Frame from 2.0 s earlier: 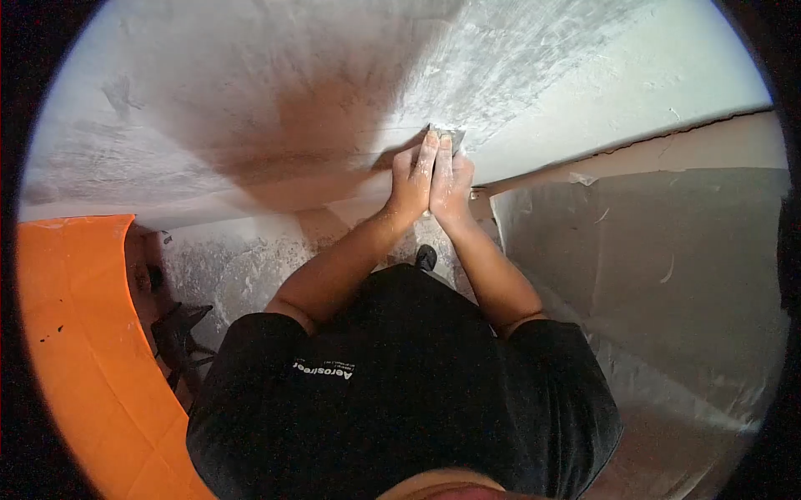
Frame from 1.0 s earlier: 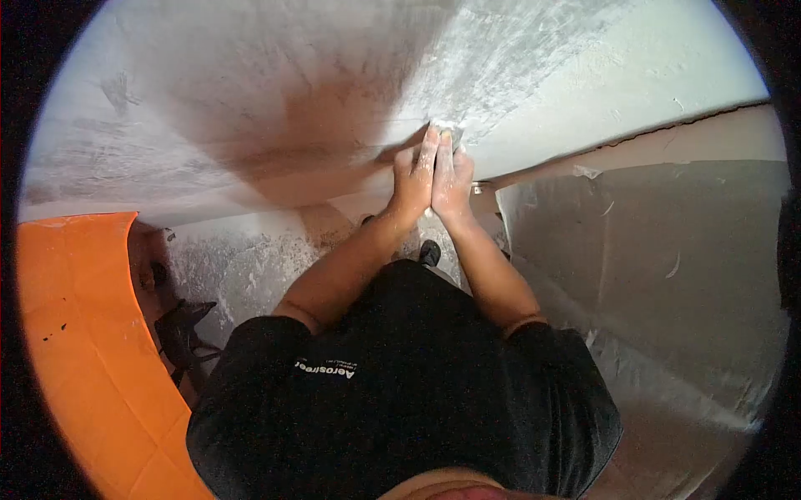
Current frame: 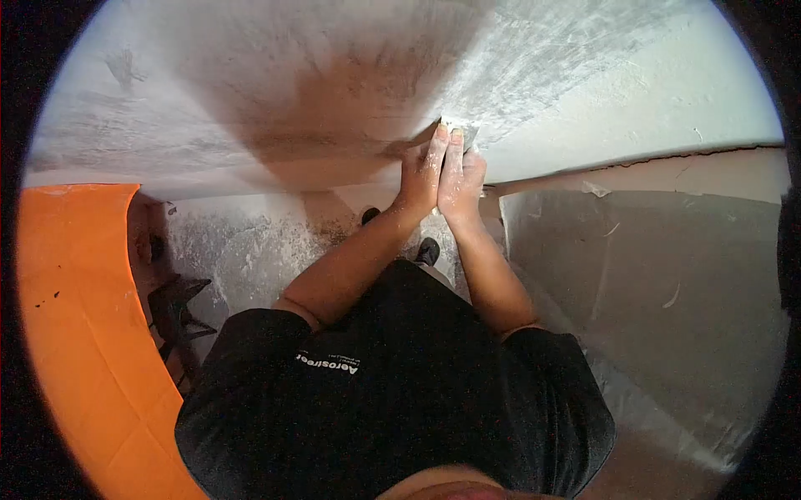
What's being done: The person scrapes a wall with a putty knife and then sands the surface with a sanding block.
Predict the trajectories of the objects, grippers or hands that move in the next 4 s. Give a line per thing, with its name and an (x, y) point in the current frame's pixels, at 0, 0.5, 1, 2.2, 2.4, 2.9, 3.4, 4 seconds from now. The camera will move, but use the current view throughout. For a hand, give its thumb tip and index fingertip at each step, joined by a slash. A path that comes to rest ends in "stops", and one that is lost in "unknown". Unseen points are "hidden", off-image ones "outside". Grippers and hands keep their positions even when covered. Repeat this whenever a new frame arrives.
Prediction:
metal putty knife: (464, 135) (462, 134) (468, 135) (458, 133) (460, 135) (440, 132) (427, 130) (423, 129)
left hand: (445, 133)/(457, 150) (441, 130)/(448, 130) (446, 137)/(454, 136) (436, 143)/(450, 146) (437, 142)/(455, 157) (431, 149)/(426, 130) (425, 143)/(429, 140) (415, 135)/(427, 142)
right hand: (457, 135)/(440, 143) (449, 134)/(435, 140) (458, 140)/(443, 151) (451, 146)/(434, 155) (451, 145)/(435, 154) (446, 143)/(428, 152) (432, 138)/(417, 146) (427, 138)/(412, 149)

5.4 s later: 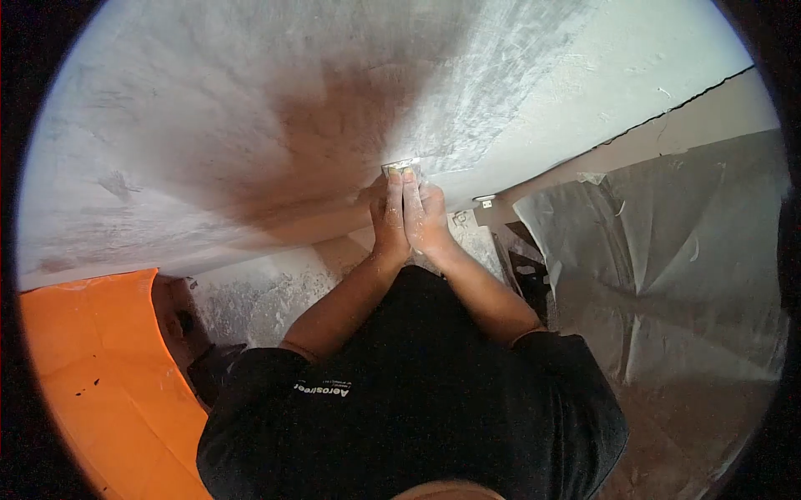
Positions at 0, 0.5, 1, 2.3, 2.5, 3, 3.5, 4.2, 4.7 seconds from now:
metal putty knife: (403, 169) (402, 171) (407, 172) (441, 169) (440, 167) (437, 168) (439, 162) (444, 173) (439, 167)
left hand: (390, 177)/(410, 183) (393, 180)/(413, 182) (397, 180)/(419, 190) (412, 165)/(439, 173) (414, 167)/(436, 174) (415, 167)/(432, 176) (415, 164)/(431, 172) (432, 176)/(448, 194) (432, 176)/(450, 171)
right hand: (409, 175)/(396, 188) (407, 179)/(395, 193) (412, 186)/(399, 192) (430, 171)/(423, 170) (427, 170)/(422, 172) (426, 170)/(419, 172) (427, 165)/(418, 169) (450, 178)/(435, 194) (445, 175)/(432, 186)

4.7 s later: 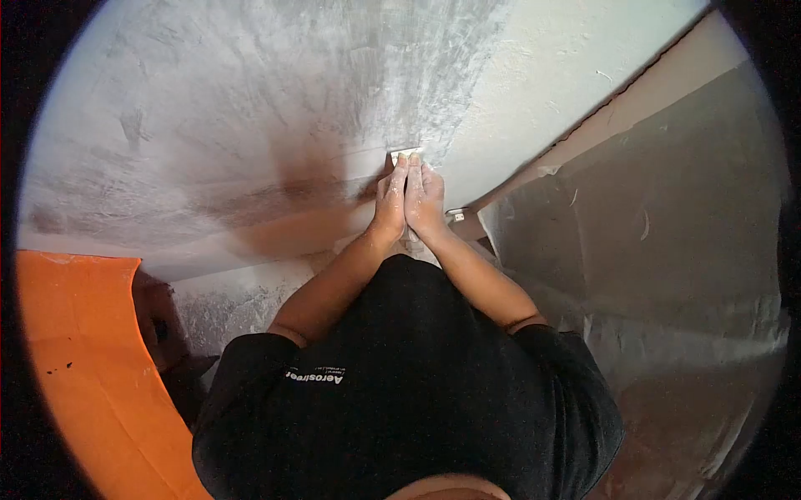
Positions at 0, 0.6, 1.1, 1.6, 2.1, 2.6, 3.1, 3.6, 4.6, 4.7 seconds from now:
metal putty knife: (408, 156) (406, 155) (403, 156) (408, 155) (437, 151) (427, 152) (405, 154) (416, 154) (426, 153) (426, 150)
left hand: (401, 162)/(418, 162) (400, 161)/(415, 164) (397, 162)/(412, 167) (404, 158)/(421, 165) (434, 154)/(448, 162) (422, 155)/(437, 167) (402, 158)/(418, 166) (410, 155)/(429, 163) (409, 157)/(426, 157) (409, 157)/(425, 152)
right hand: (412, 161)/(401, 173) (413, 159)/(402, 170) (410, 159)/(397, 169) (416, 157)/(406, 170) (444, 154)/(430, 170) (432, 154)/(420, 172) (411, 155)/(400, 175) (423, 157)/(414, 171) (425, 151)/(418, 172) (424, 148)/(416, 164)

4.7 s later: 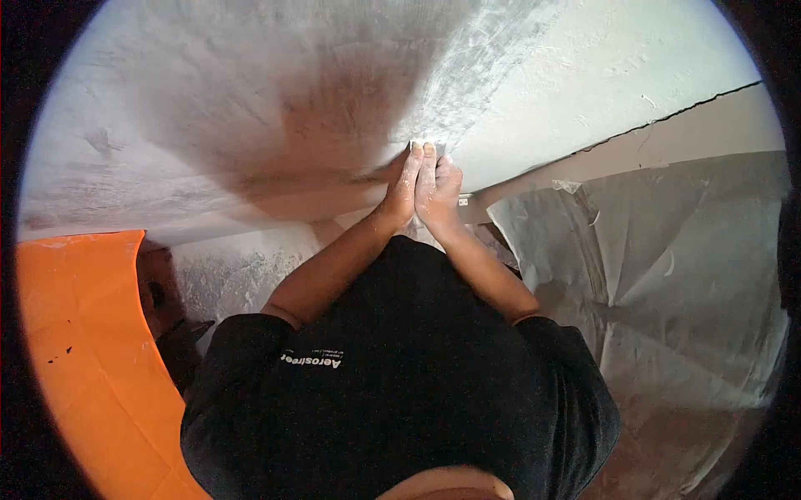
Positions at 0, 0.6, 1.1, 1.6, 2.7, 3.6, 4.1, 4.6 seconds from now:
metal putty knife: (432, 149) (430, 150) (424, 186) (417, 160) (420, 166) (405, 150) stops
left hand: (412, 154)/(431, 148) (414, 150)/(432, 148) (409, 181)/(414, 188) (412, 161)/(431, 174) (412, 172)/(426, 172) (408, 157)/(417, 159) (407, 152)/(418, 163) (409, 152)/(422, 166)
right hand: (429, 149)/(419, 164) (428, 152)/(419, 169) (441, 207)/(421, 218) (423, 176)/(408, 196) (428, 177)/(414, 180) (417, 158)/(403, 167) stops

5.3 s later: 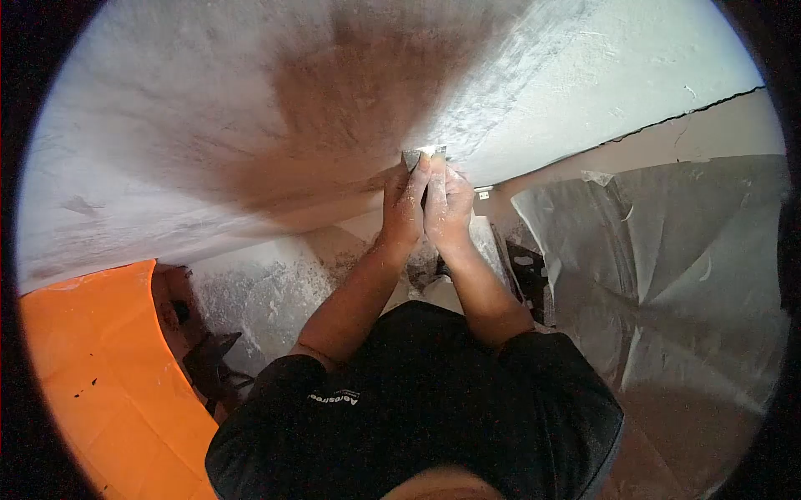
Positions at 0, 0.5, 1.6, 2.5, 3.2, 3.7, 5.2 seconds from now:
metal putty knife: (419, 157) (422, 154) (425, 161) (435, 152) (446, 147) (430, 158) (456, 168)
left hand: (422, 159)/(439, 170) (424, 158)/(438, 163) (428, 168)/(446, 183) (429, 158)/(433, 154) (442, 152)/(444, 146) (432, 167)/(447, 177) (462, 183)/(454, 190)
right hand: (437, 160)/(420, 175) (436, 161)/(420, 182) (442, 180)/(421, 188) (441, 163)/(418, 173) (457, 157)/(434, 176) (443, 171)/(426, 177) (470, 161)/(442, 183)

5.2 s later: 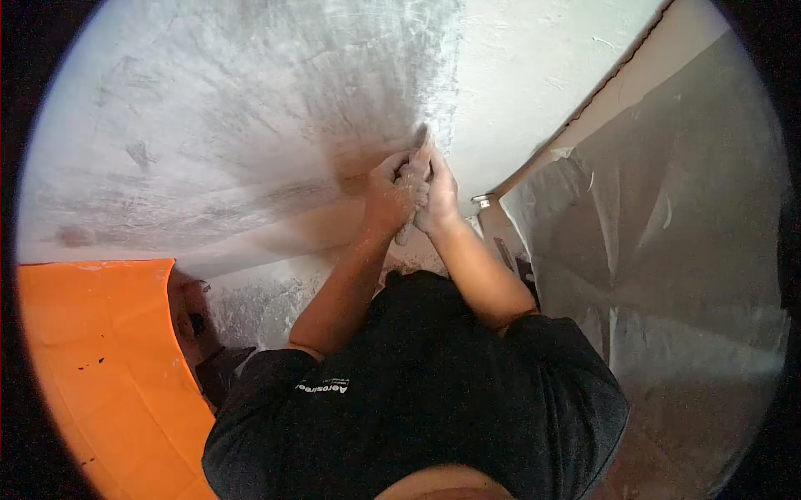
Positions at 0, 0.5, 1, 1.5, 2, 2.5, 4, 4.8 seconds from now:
left hand: (423, 152)/(423, 164) (403, 155)/(412, 159) (397, 153)/(417, 160) (401, 151)/(419, 155) (408, 157)/(419, 161) (402, 142)/(414, 152) (422, 167)/(411, 147) (406, 144)/(412, 142)
right hand: (436, 141)/(414, 159) (417, 150)/(404, 168) (411, 150)/(403, 166) (415, 150)/(406, 158) (414, 149)/(406, 160) (413, 143)/(404, 158) (421, 146)/(414, 160) (421, 135)/(405, 155)

